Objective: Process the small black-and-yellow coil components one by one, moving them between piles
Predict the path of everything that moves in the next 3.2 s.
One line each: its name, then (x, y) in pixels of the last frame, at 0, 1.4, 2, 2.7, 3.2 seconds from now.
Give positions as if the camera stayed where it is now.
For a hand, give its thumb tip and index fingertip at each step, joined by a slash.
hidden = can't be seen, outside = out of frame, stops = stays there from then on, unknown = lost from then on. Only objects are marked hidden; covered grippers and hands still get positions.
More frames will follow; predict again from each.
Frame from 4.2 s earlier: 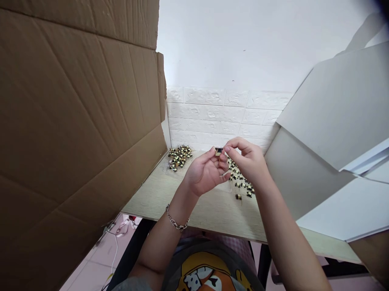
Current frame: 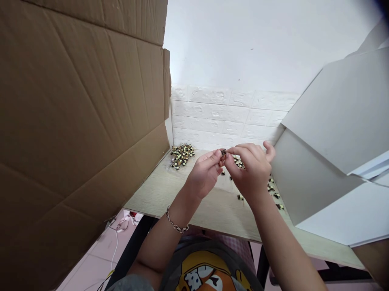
black-and-yellow coil component: (223, 154) (227, 151) (233, 152) (233, 151) (227, 154)
left hand: (220, 151)/(225, 154) (225, 147)/(229, 151) (231, 147)/(236, 153) (232, 147)/(235, 153) (223, 151)/(228, 156)
right hand: (229, 152)/(228, 154) (234, 150)/(230, 150) (239, 151)/(237, 151) (239, 152)/(235, 153) (232, 153)/(230, 154)

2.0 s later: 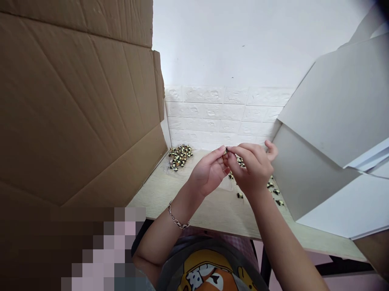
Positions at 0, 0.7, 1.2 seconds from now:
left hand: (224, 147)/(229, 152) (224, 147)/(228, 152) (216, 150)/(222, 155)

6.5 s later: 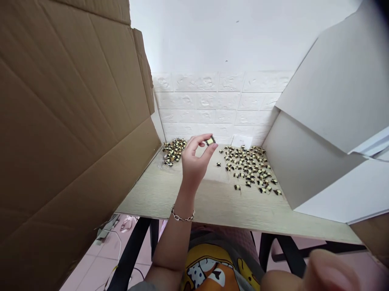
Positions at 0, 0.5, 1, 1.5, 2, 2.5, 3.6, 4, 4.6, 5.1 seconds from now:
black-and-yellow coil component: (210, 141) (208, 149) (208, 150) (207, 153) (208, 154) (211, 156) (208, 149) (211, 154) (212, 159) (213, 158)
left hand: (214, 145)/(212, 135) (213, 153)/(209, 142) (208, 152)/(209, 145) (199, 148)/(211, 150) (203, 150)/(213, 150) (206, 153)/(213, 153) (203, 147)/(215, 146) (205, 151)/(215, 155) (209, 156)/(219, 153) (210, 155)/(219, 153)

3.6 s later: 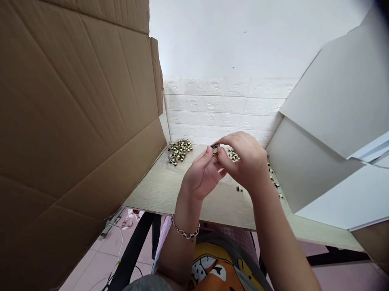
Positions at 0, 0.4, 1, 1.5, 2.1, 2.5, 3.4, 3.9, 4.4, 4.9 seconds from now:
black-and-yellow coil component: (215, 148) (218, 152) (219, 156) (219, 155) (221, 153) (221, 153) (226, 151) (225, 150) (226, 147) (225, 150)
left hand: (210, 146)/(221, 146) (212, 149)/(221, 153) (216, 153)/(225, 151) (217, 153)/(225, 151) (217, 150)/(223, 149) (219, 151)/(224, 149) (223, 148)/(230, 148) (225, 148)/(231, 150) (231, 151)/(229, 143) (230, 155)/(229, 147)
right hand: (222, 148)/(218, 147) (225, 154)/(221, 152) (227, 160)/(221, 157) (225, 160)/(220, 157) (228, 157)/(221, 153) (226, 159)/(220, 154) (228, 157)/(223, 153) (227, 157)/(224, 153) (242, 143)/(230, 139) (234, 141)/(227, 155)

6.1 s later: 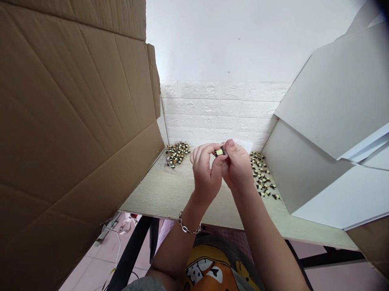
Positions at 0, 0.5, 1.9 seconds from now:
black-and-yellow coil component: (219, 152) (226, 151) (230, 158)
left hand: (223, 154)/(223, 148) (229, 153)/(230, 148) (228, 154)/(235, 158)
right hand: (230, 139)/(225, 153) (236, 141)/(231, 156) (236, 159)/(231, 157)

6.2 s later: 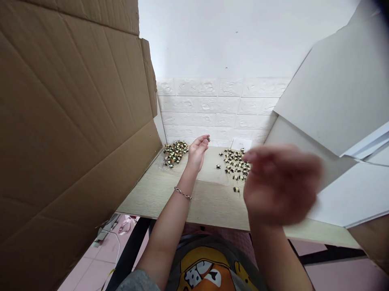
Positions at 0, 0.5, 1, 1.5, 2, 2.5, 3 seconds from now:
black-and-yellow coil component: (208, 139) (202, 144) (204, 146) (207, 145) stops
right hand: (287, 153)/(257, 159) (201, 142)/(199, 154) (204, 147)/(200, 151) (207, 148)/(205, 152) (209, 148)/(208, 152) (217, 142)/(211, 147) (210, 150)/(210, 142)

